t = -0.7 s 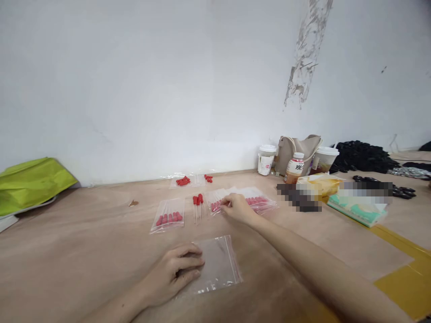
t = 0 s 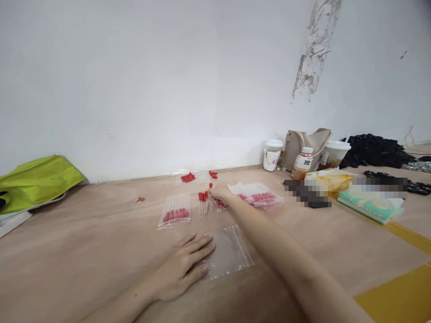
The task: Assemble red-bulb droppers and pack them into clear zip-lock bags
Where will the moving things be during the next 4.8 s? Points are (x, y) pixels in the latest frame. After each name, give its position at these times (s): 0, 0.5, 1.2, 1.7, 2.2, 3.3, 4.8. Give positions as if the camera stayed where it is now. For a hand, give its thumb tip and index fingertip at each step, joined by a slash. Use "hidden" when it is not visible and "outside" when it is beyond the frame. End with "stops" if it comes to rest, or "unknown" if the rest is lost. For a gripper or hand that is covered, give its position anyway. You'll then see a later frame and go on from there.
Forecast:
red-bulb dropper: (209, 195) (261, 209) (254, 220) (242, 236) (241, 236) (234, 247) (227, 251)
left hand: (207, 269)/(218, 245) (206, 268)/(219, 248) (206, 269)/(219, 247) (208, 266)/(219, 241) (208, 266)/(219, 244) (206, 267)/(216, 250) (204, 262)/(213, 252)
right hand: (207, 190)/(209, 191) (256, 207)/(261, 191) (254, 211)/(257, 206) (253, 236)/(253, 230) (250, 235)/(251, 229) (250, 239)/(243, 239) (236, 209)/(239, 208)

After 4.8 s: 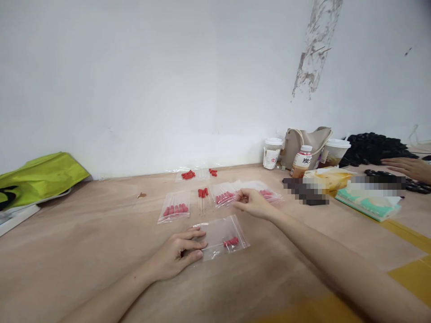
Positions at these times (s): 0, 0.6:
red-bulb dropper: (206, 198) (211, 188)
right hand: (232, 204)/(236, 203) (211, 194)/(212, 183)

